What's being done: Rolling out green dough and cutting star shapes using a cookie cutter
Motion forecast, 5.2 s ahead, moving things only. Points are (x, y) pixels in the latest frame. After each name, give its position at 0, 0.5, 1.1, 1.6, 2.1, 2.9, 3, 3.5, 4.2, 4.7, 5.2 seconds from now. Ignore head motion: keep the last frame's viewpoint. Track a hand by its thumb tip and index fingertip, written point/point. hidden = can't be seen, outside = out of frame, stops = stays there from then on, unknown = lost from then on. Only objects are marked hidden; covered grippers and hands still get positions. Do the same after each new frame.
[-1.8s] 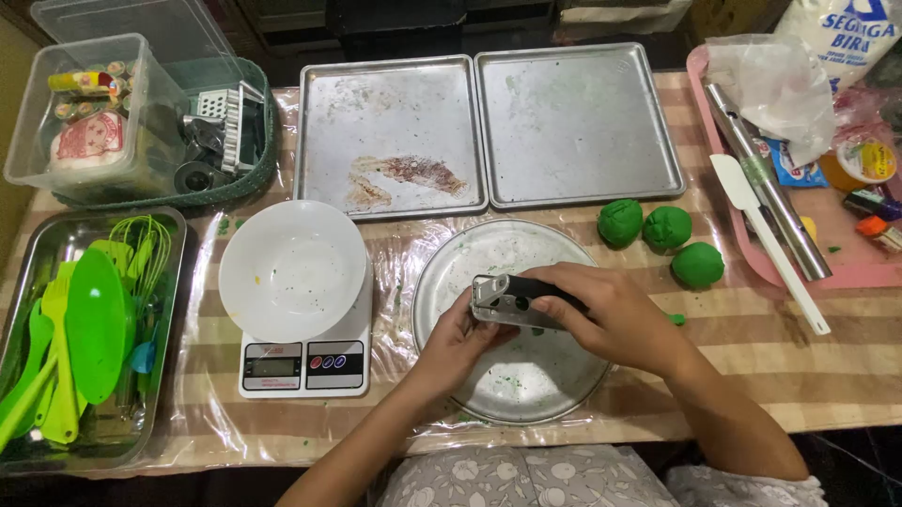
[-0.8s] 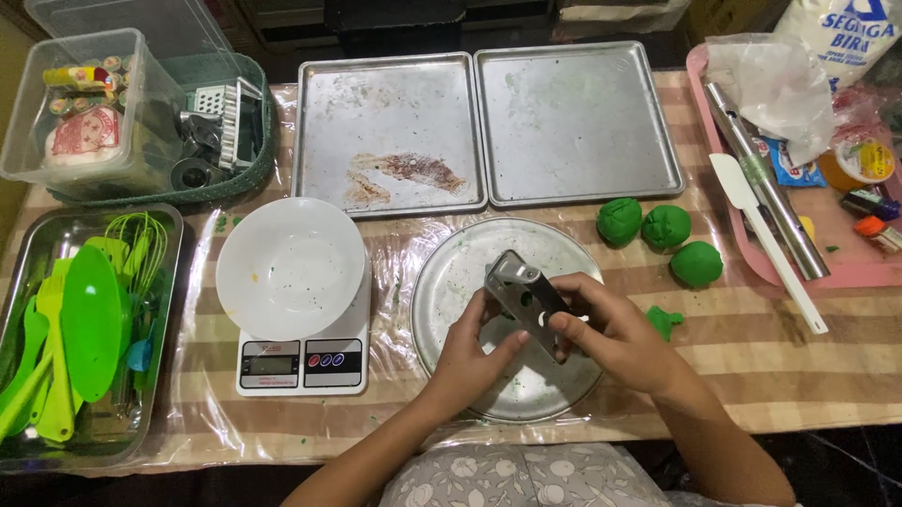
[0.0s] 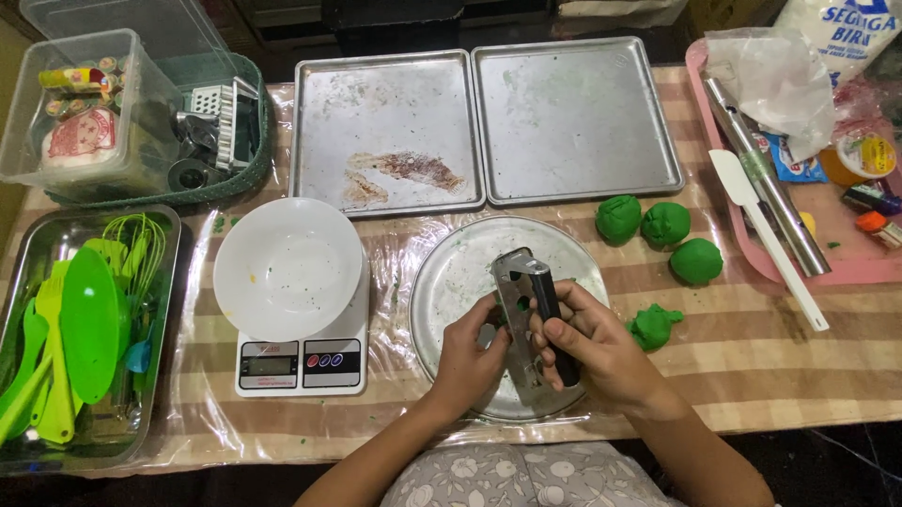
metal cookie cutter with black handle: (536, 320) (528, 316) (522, 319) (518, 318) (507, 311) (514, 308) (516, 307) (524, 308) (547, 256) (839, 168) (820, 204)
left hand: (512, 321)/(517, 292) (503, 320)/(514, 301) (500, 320)/(506, 291) (513, 342)/(522, 308) (498, 299)/(494, 268) (516, 299)/(507, 263) (521, 298)/(509, 260) (531, 301)/(520, 264) (551, 286)/(538, 250) (491, 276)/(503, 259) (494, 267)/(497, 245)
right hand: (546, 324)/(527, 304) (541, 316)/(523, 300) (538, 322)/(520, 306) (522, 309)/(500, 289) (514, 309)/(491, 273) (540, 288)/(517, 272) (542, 285)/(522, 273) (547, 282)/(533, 277) (578, 299)/(582, 272) (853, 210)/(859, 180) (608, 269)/(586, 235)

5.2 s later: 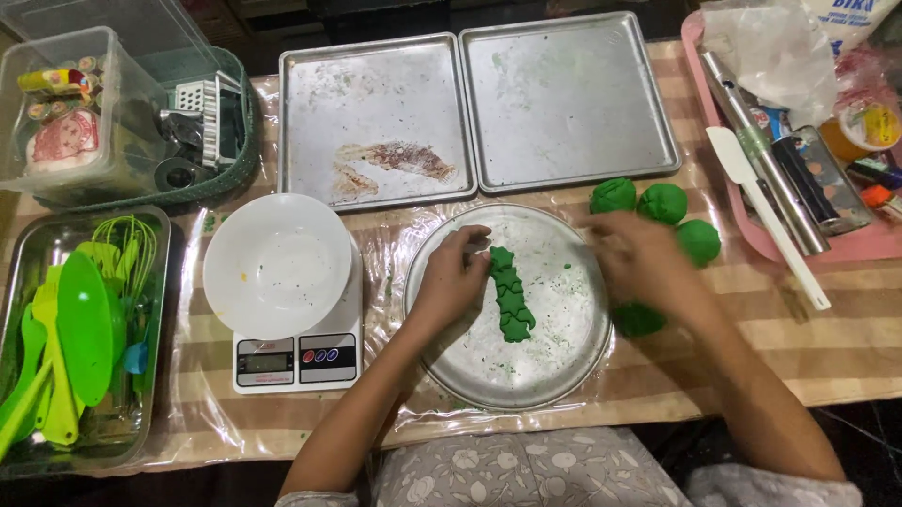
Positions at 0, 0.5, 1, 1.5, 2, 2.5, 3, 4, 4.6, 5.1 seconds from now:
strip of green dough: (510, 294) (505, 295) (505, 296) (509, 297) (515, 298) (505, 272) (496, 260) (508, 265) (512, 261) (499, 262)
left hand: (487, 256)/(489, 233) (498, 266)/(499, 234) (492, 275)/(510, 252) (497, 273)/(507, 248) (509, 277)/(496, 246) (519, 279)/(521, 271) (500, 268)/(506, 254) (503, 269)/(497, 240) (499, 266)/(490, 242) (507, 276)/(496, 245)
right hand: (603, 254)/(580, 220) (512, 267)/(500, 247) (529, 252)/(520, 240) (526, 260)/(507, 242) (507, 280)/(493, 259) (519, 255)/(514, 243) (524, 246)/(512, 234) (520, 242)/(509, 238) (516, 255)/(512, 244) (514, 257)/(510, 242)

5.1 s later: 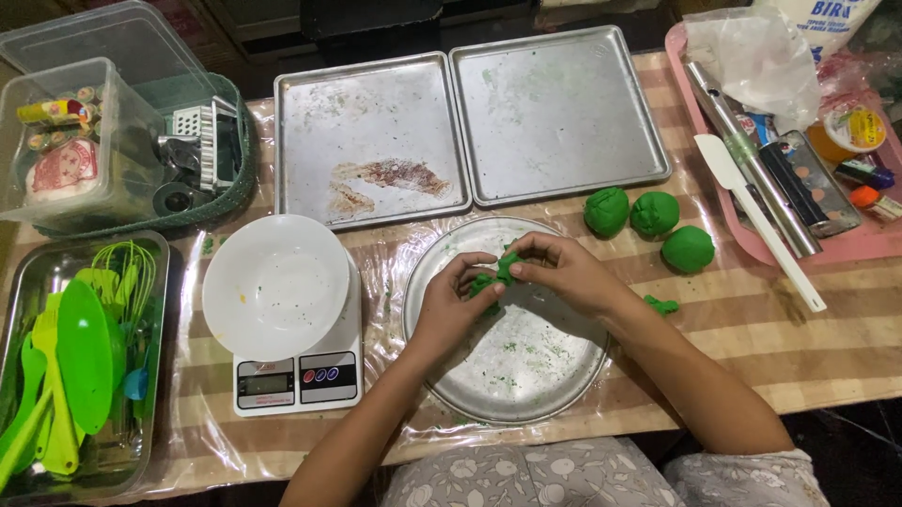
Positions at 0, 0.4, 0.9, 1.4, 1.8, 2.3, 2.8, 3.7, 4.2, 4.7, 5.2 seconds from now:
strip of green dough: (490, 280) (466, 267) (500, 288) (493, 291) (488, 283) (491, 266) (491, 276) (491, 263) (506, 266) (494, 269) (483, 272)
left hand: (503, 289)/(492, 258) (468, 261)/(463, 237) (502, 291)/(492, 251) (502, 285)/(496, 266) (499, 279)/(489, 258) (505, 279)/(490, 255) (508, 284)/(502, 267) (485, 275)/(486, 254) (498, 282)/(502, 259) (490, 276)/(488, 259) (500, 287)/(484, 252)
right hand: (510, 269)/(506, 254) (518, 317)/(513, 300) (504, 281)/(494, 268) (529, 252)/(513, 252) (500, 292)/(487, 267) (497, 286)/(495, 269) (508, 266)/(502, 260) (633, 286)/(620, 278) (525, 279)/(514, 230) (503, 275)/(501, 260) (499, 275)/(498, 262)

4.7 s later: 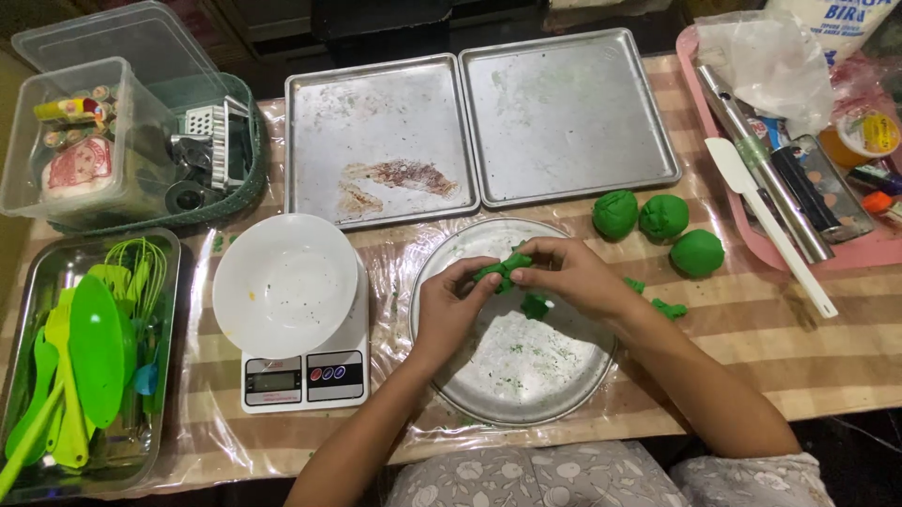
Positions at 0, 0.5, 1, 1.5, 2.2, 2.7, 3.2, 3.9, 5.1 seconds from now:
strip of green dough: (502, 270) (491, 273) (456, 248) (492, 269) (497, 274) hidden hidden hidden hidden
left hand: (497, 278)/(496, 261) (508, 289)/(492, 253) (452, 253)/(448, 229) (498, 281)/(492, 250) (505, 284)/(493, 249) (482, 276)/(479, 248) (479, 271)/(482, 239) (516, 315)/(513, 311) (530, 316)/(513, 314)
right hand: (511, 277)/(509, 261) (506, 276)/(506, 263) (493, 323)/(483, 299) (503, 284)/(499, 255) (508, 272)/(501, 260) (594, 285)/(584, 254) (539, 275)/(530, 257) (553, 316)/(554, 304) (545, 294)/(542, 287)

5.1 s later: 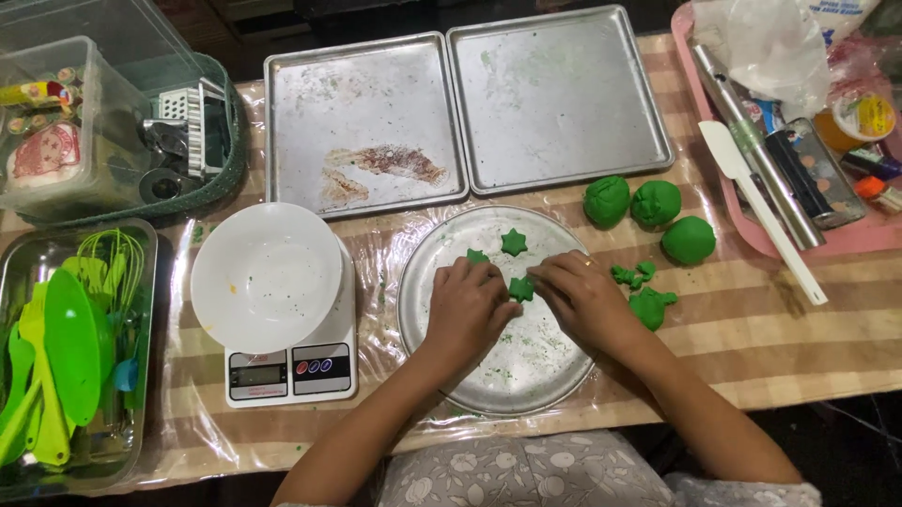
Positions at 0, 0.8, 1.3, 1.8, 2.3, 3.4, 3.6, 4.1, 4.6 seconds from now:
green dough star: (520, 289) (520, 289) (512, 280) (516, 285) (529, 273) (486, 174) stops
left hand: (519, 305)/(503, 303) (513, 293)/(509, 294) (499, 286)/(500, 278) (508, 288)/(507, 286) (514, 274)/(514, 272) (465, 263)/(466, 257) (466, 264)/(467, 258) (463, 261)/(466, 256) (491, 252)/(498, 237)
right hand: (535, 283)/(532, 276) (532, 290)/(529, 284) (529, 289)/(527, 279) (526, 287)/(527, 283) (535, 294)/(527, 250) (483, 177)/(486, 169) (486, 168)/(490, 162) (497, 166)/(499, 155) (528, 244)/(525, 234)

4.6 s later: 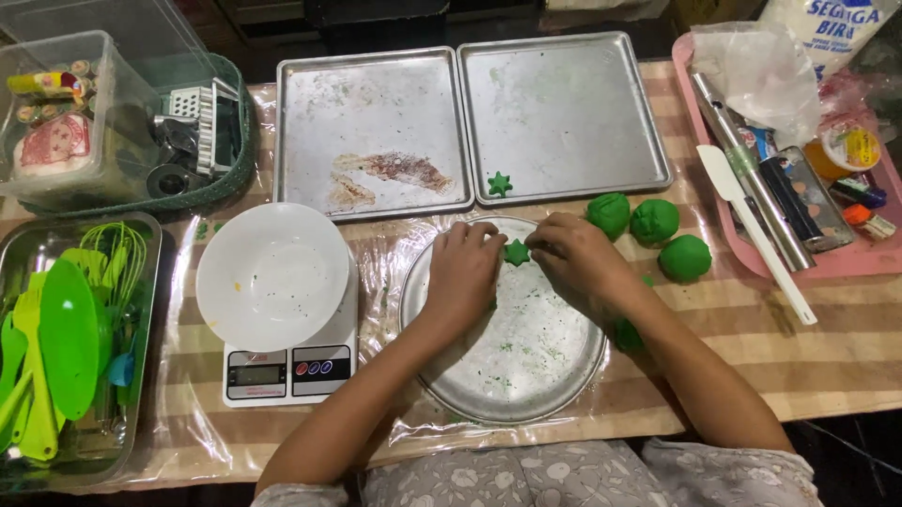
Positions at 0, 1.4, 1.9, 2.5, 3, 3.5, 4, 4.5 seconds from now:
green dough star: (516, 252) (523, 263) (525, 272) (525, 262) (522, 264) (526, 266) (524, 260) (531, 245)
left hand: (496, 260)/(503, 246) (511, 262)/(514, 257) (514, 271)/(511, 271) (514, 270)/(512, 267) (514, 268)/(513, 269) (511, 270)/(512, 266) (514, 264)/(515, 262) (520, 254)/(516, 244)
right hand: (532, 254)/(529, 244) (541, 262)/(532, 255) (541, 267)/(529, 263) (539, 262)/(535, 252) (530, 268)/(531, 260) (541, 275)/(543, 262) (534, 265)/(532, 253) (532, 252)/(533, 220)

